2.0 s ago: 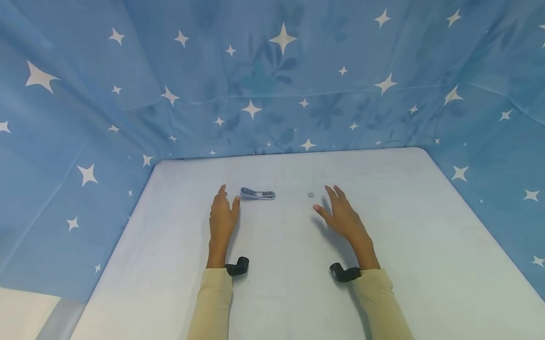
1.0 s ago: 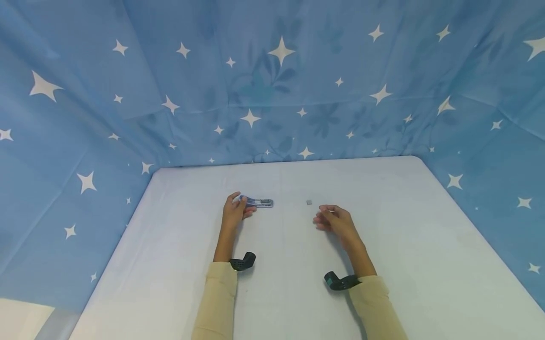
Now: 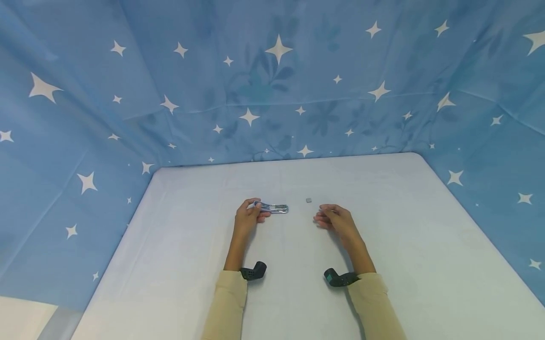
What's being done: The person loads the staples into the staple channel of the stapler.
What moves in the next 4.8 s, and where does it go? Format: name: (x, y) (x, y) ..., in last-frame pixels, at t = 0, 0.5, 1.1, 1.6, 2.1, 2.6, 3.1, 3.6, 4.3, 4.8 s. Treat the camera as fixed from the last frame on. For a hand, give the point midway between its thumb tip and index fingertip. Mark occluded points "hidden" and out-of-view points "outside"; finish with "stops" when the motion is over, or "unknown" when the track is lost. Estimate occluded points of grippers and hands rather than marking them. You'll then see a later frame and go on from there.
right hand: (327, 209) (326, 209) (323, 207) (320, 204) (318, 199) (315, 199) stops

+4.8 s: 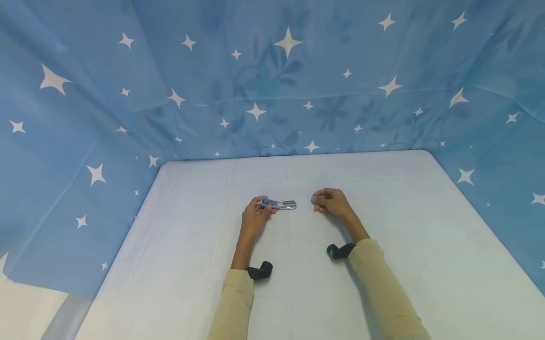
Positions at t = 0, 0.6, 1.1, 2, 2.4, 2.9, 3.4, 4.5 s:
short silver strip of staples: (313, 198) (313, 200) (302, 202) (290, 202) stops
right hand: (319, 198) (319, 201) (308, 202) (295, 202) stops

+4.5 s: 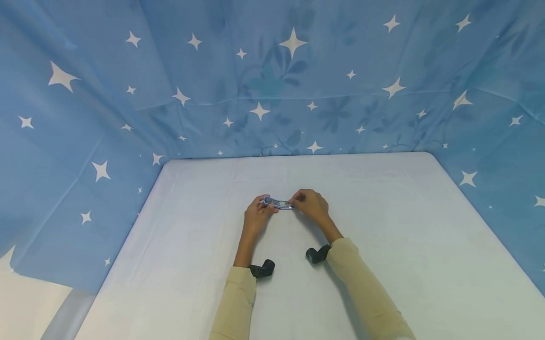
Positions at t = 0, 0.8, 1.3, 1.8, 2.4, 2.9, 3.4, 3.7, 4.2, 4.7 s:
left hand: (276, 200) (276, 201) (276, 201) (276, 201) (275, 201) (276, 201) (287, 198) stops

